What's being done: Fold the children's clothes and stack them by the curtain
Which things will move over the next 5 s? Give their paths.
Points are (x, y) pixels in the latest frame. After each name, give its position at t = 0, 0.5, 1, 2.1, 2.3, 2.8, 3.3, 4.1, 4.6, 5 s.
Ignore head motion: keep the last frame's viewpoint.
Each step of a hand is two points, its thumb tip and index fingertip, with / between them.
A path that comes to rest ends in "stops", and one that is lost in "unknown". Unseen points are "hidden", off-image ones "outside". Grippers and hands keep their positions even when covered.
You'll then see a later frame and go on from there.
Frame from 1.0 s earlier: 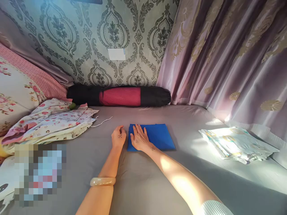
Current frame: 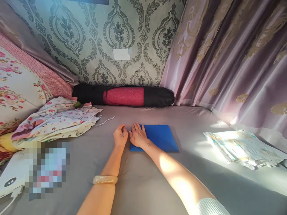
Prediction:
left hand: (124, 128)/(125, 126) (124, 129)/(125, 126) (139, 133)/(140, 128) (143, 136)/(140, 128) (144, 136)/(140, 128) (144, 136)/(140, 128) (144, 136)/(141, 128) (140, 129)/(139, 126) (141, 129)/(140, 128) (141, 127)/(140, 124)
right hand: (130, 132)/(132, 125) (128, 141)/(129, 132) (144, 132)/(144, 125) (151, 135)/(152, 128) (157, 133)/(158, 126) (160, 133)/(162, 127) (163, 132)/(165, 127) (162, 129)/(161, 125) (163, 129)/(160, 126) (166, 127)/(164, 123)

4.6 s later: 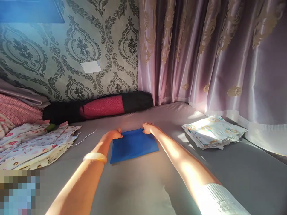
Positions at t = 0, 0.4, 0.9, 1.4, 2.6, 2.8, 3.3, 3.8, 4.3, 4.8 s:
blue folded garment: (134, 145) (133, 144) (130, 131) (132, 139) (135, 147) stops
left hand: (122, 137)/(122, 136) (121, 135)/(120, 132) (115, 125)/(116, 122) (114, 142)/(118, 138) (130, 144)/(130, 137) (133, 142)/(132, 135) (135, 143)/(134, 136) (132, 141)/(133, 135) (131, 141)/(129, 135) (131, 141)/(128, 135)
right hand: (144, 131)/(142, 129) (144, 129)/(143, 126) (146, 120)/(143, 116) (151, 133)/(147, 133) (141, 141)/(138, 135) (137, 143)/(136, 134) (137, 143)/(136, 136) (136, 142)/(133, 135) (138, 140)/(137, 133) (139, 141)/(138, 133)

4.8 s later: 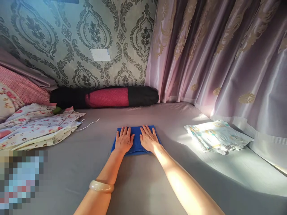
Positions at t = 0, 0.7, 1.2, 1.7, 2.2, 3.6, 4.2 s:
left hand: (133, 134)/(130, 128) (130, 133)/(124, 128) (125, 133)/(122, 128) (126, 135)/(122, 129) (129, 145)/(125, 137) (110, 138)/(111, 136) (106, 138)/(108, 136)
right hand: (141, 135)/(141, 128) (145, 133)/(148, 126) (149, 130)/(152, 125) (148, 131)/(151, 125) (143, 135)/(147, 128) (123, 136)/(126, 128) (122, 136)/(125, 128)

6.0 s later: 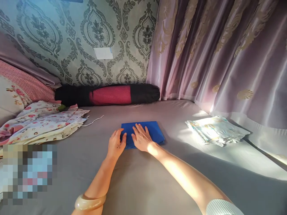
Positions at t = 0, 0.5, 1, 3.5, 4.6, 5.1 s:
blue folded garment: (141, 134) (141, 134) (141, 135) (225, 126) (230, 127) (226, 128)
left hand: (125, 134)/(125, 130) (134, 141)/(132, 133) (123, 133)/(121, 133) (200, 120)/(192, 121) (209, 124)/(204, 128) (203, 127)/(199, 128)

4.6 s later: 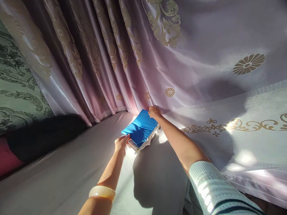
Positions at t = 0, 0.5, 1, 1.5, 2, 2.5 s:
left hand: (131, 132)/(130, 137) (129, 136)/(129, 138) (141, 141)/(138, 134) (139, 147)/(137, 138) (90, 185)/(90, 172) outside
right hand: (148, 113)/(149, 113) (149, 115)/(149, 114) (145, 120)/(146, 118) (145, 121)/(146, 118) (130, 131)/(130, 126) (130, 132)/(130, 128)

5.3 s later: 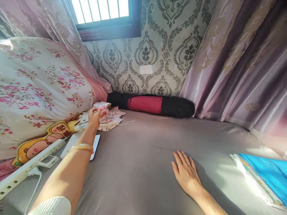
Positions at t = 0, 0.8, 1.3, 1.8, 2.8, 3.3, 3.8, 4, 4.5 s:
white baby shirt with pink hearts: hidden (145, 126) (161, 143) (190, 165) (188, 194) (192, 167) (194, 159) (191, 159) (184, 139)
right hand: (174, 163)/(174, 154) (175, 162)/(174, 154) (174, 140)/(168, 134) (218, 155)/(213, 161) (194, 176)/(189, 171) (194, 142)/(194, 143) (197, 134)/(196, 134) (203, 141)/(196, 136) (226, 125)/(221, 123)

